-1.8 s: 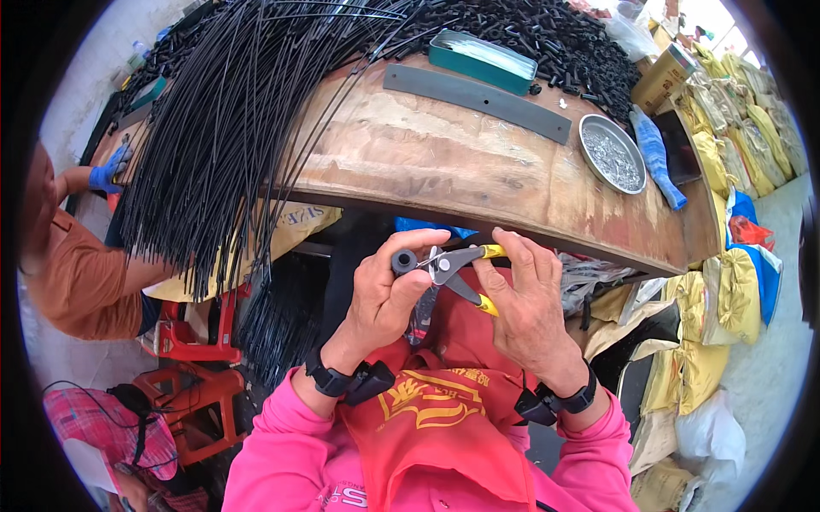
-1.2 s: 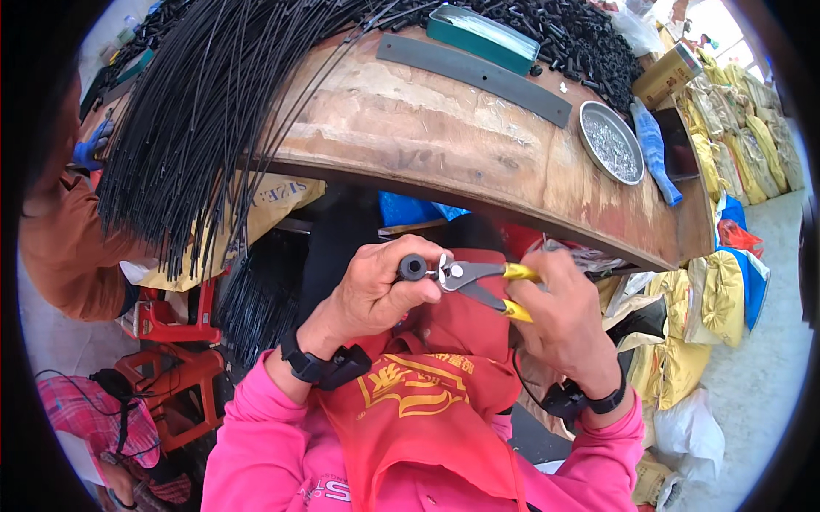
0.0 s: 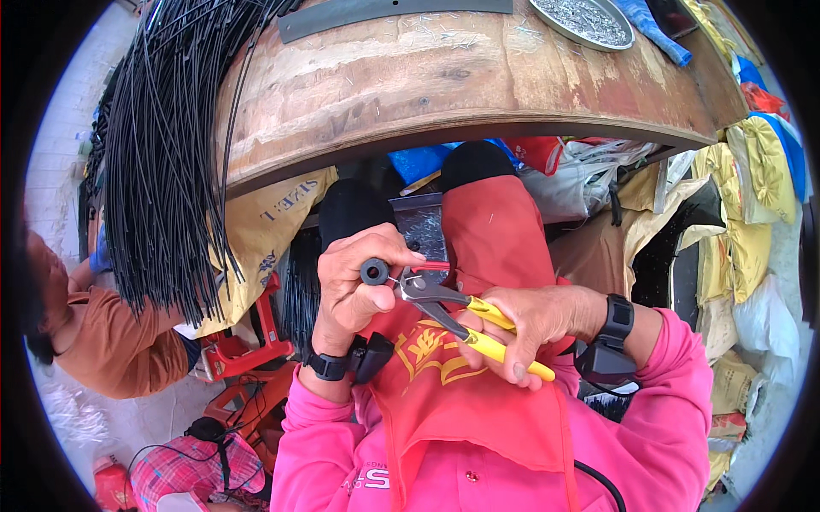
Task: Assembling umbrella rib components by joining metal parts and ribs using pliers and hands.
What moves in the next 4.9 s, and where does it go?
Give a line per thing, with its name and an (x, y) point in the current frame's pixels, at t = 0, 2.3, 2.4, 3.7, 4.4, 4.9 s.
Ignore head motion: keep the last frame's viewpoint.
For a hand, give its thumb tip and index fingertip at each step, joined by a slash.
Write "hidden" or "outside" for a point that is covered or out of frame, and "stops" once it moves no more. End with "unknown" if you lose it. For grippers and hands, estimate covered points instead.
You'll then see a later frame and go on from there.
yellow-handled end-cutting pliers: (470, 325) (516, 75) (530, 46) outside outside outside
black umbrella rib bundle with plastic runner: (375, 274) (356, 238) (359, 238) (384, 237) (387, 216) (405, 194)
left hand: (392, 307)/(412, 259) (342, 253)/(391, 204) (350, 253)/(395, 207) (379, 242)/(416, 221) (382, 222)/(427, 198) (391, 192)/(443, 154)
right hand: (501, 386)/(478, 364) (524, 156)/(513, 130) (542, 110)/(539, 93) (548, 16)/(557, 14) outside (515, 58)/(514, 68)

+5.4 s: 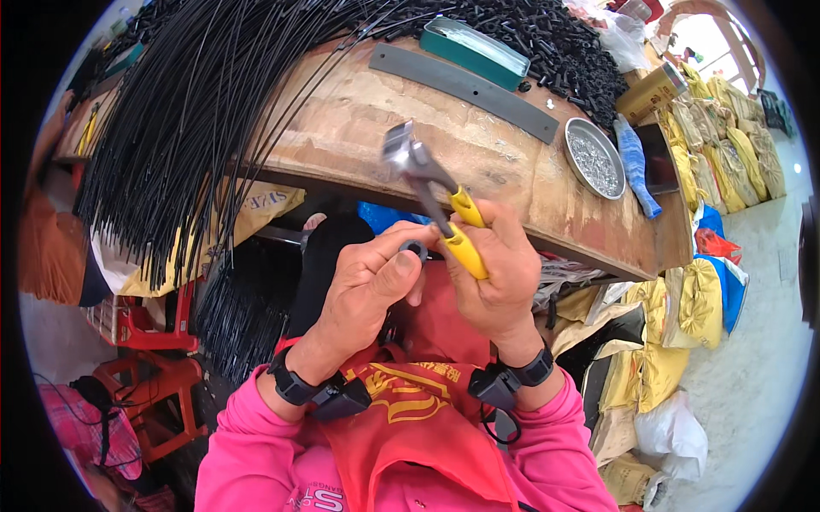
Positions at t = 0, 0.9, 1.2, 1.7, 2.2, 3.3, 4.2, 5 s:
yellow-handled end-cutting pliers: (445, 209) (507, 211) (447, 249) (486, 203) (463, 207) (469, 234) (440, 287) (451, 302)
black umbrella rib bundle with plastic runner: (411, 256) (422, 289) (409, 278) (391, 265) (388, 263) (397, 274) (364, 250) (384, 258)
left hand: (412, 256)/(446, 239) (430, 300)/(449, 252) (409, 285)/(439, 254) (378, 274)/(425, 239) (380, 272)/(422, 242) (392, 275)/(425, 262) (358, 253)/(398, 242) (388, 263)/(412, 254)
right hand: (444, 249)/(448, 232) (445, 264)/(458, 257) (442, 267)/(454, 252) (430, 261)/(438, 253) (413, 269)/(413, 266) (406, 279)/(428, 270) (463, 329)/(447, 280) (464, 345)/(469, 322)

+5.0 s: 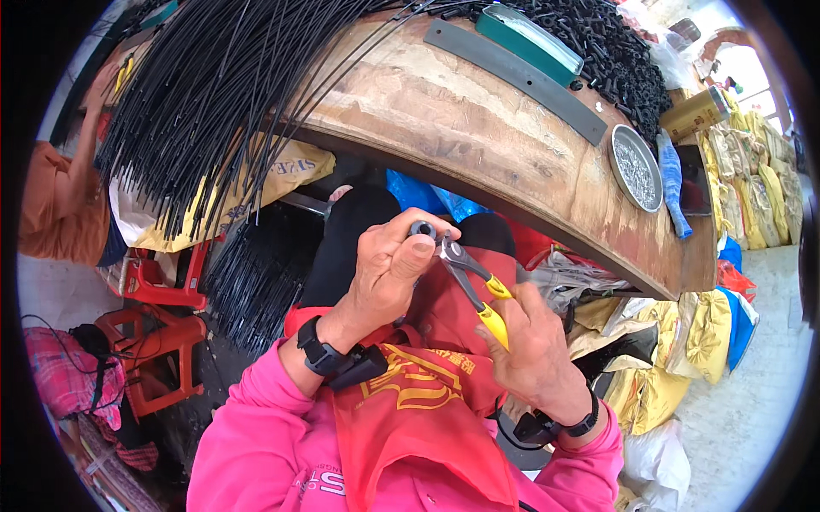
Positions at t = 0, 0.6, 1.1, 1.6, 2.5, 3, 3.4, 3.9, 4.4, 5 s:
yellow-handled end-cutting pliers: (480, 292) (486, 304) (499, 322) (498, 278) (572, 177) stops
black umbrella rib bundle with plastic runner: (422, 236) (424, 231) (439, 254) (434, 224) (274, 313) hidden hidden hidden hidden hidden
blue and grey work glove: (671, 182) (671, 182) (671, 182) (671, 182) (671, 182) (671, 182) (671, 182) (669, 173) (693, 167) (681, 175)
left hand: (429, 240)/(449, 237) (423, 226)/(456, 245) (443, 255)/(457, 274) (460, 232)/(460, 211) (370, 192)/(356, 184) (409, 203)/(406, 203) (446, 254)/(443, 239) (436, 241)/(429, 239) (440, 252)/(441, 240) (424, 251)/(427, 232)
right hand: (486, 338)/(495, 315) (488, 353)/(474, 312) (511, 362)/(503, 367) (492, 327)/(499, 316) (549, 265)/(549, 251) (501, 267)/(503, 254) (589, 251)/(597, 244) (661, 211)/(669, 208) (707, 184)/(705, 186) (692, 224)/(693, 226)

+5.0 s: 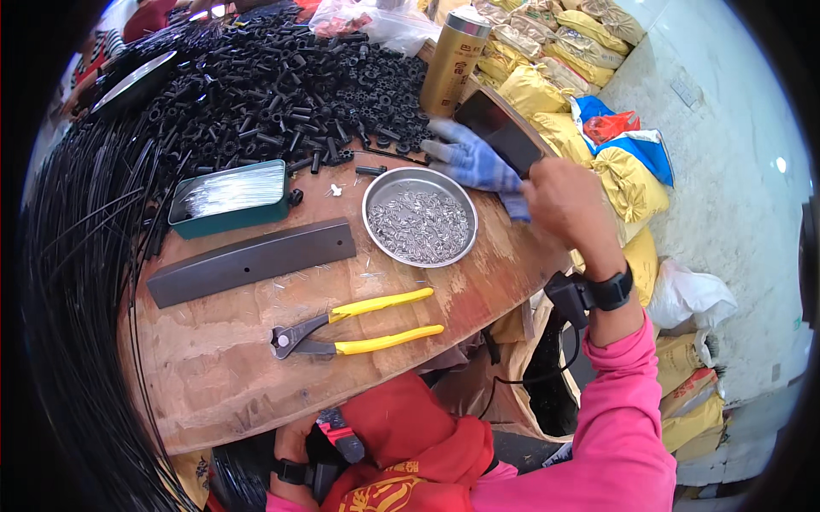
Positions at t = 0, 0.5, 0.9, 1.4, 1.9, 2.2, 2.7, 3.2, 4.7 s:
right hand: (532, 181)/(536, 178) (471, 149)/(457, 115) (502, 177)/(490, 171) (442, 141)/(457, 128) (446, 142)/(453, 134) (485, 111)/(485, 108) (447, 127)/(454, 128) (443, 163)/(464, 151) (455, 130)/(451, 138)

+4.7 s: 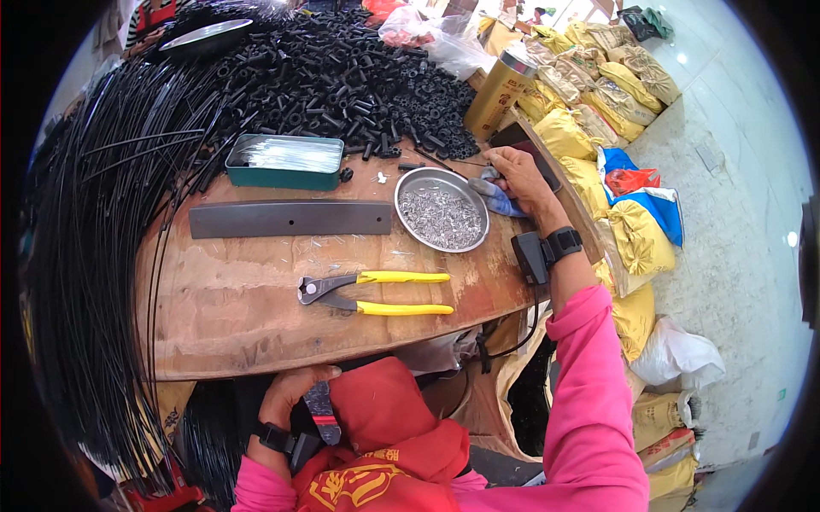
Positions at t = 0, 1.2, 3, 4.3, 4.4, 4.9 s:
handful of black notched plastic rings: hidden hidden (343, 237) (329, 249) stops
left hand: (339, 372)/(334, 355) (330, 376)/(327, 359) (361, 410)/(345, 396) (330, 309)/(275, 248) (332, 309)/(279, 248) (326, 314)/(277, 250)
right hand: (489, 153)/(485, 160) (484, 131)/(485, 131) (335, 254)/(345, 238) (467, 173)/(457, 149) (487, 157)/(479, 138) (472, 182)/(480, 178)

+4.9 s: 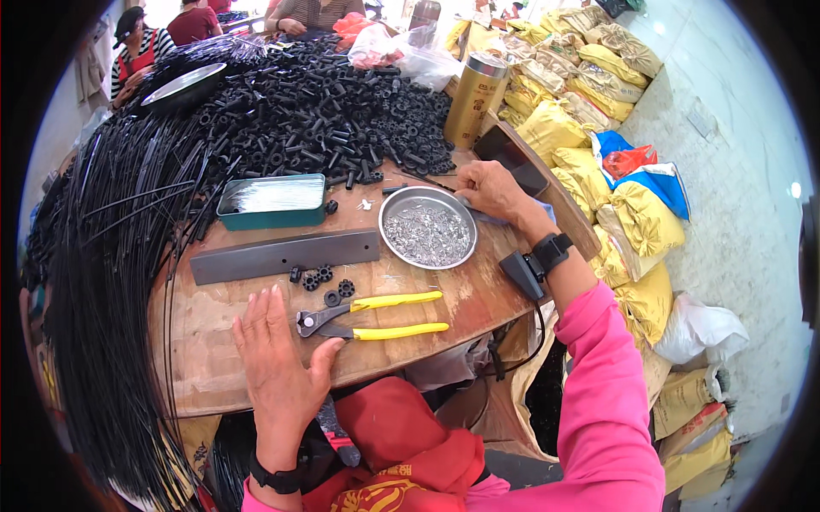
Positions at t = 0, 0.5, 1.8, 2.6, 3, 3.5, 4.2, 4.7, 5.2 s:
right hand: (459, 192)/(466, 188) (469, 162)/(474, 163) (416, 163)/(409, 135) (432, 155)/(446, 147) (435, 168)/(436, 150) (427, 157)/(416, 136) (445, 234)/(460, 200) (460, 228)/(468, 216) (468, 227)/(470, 213)

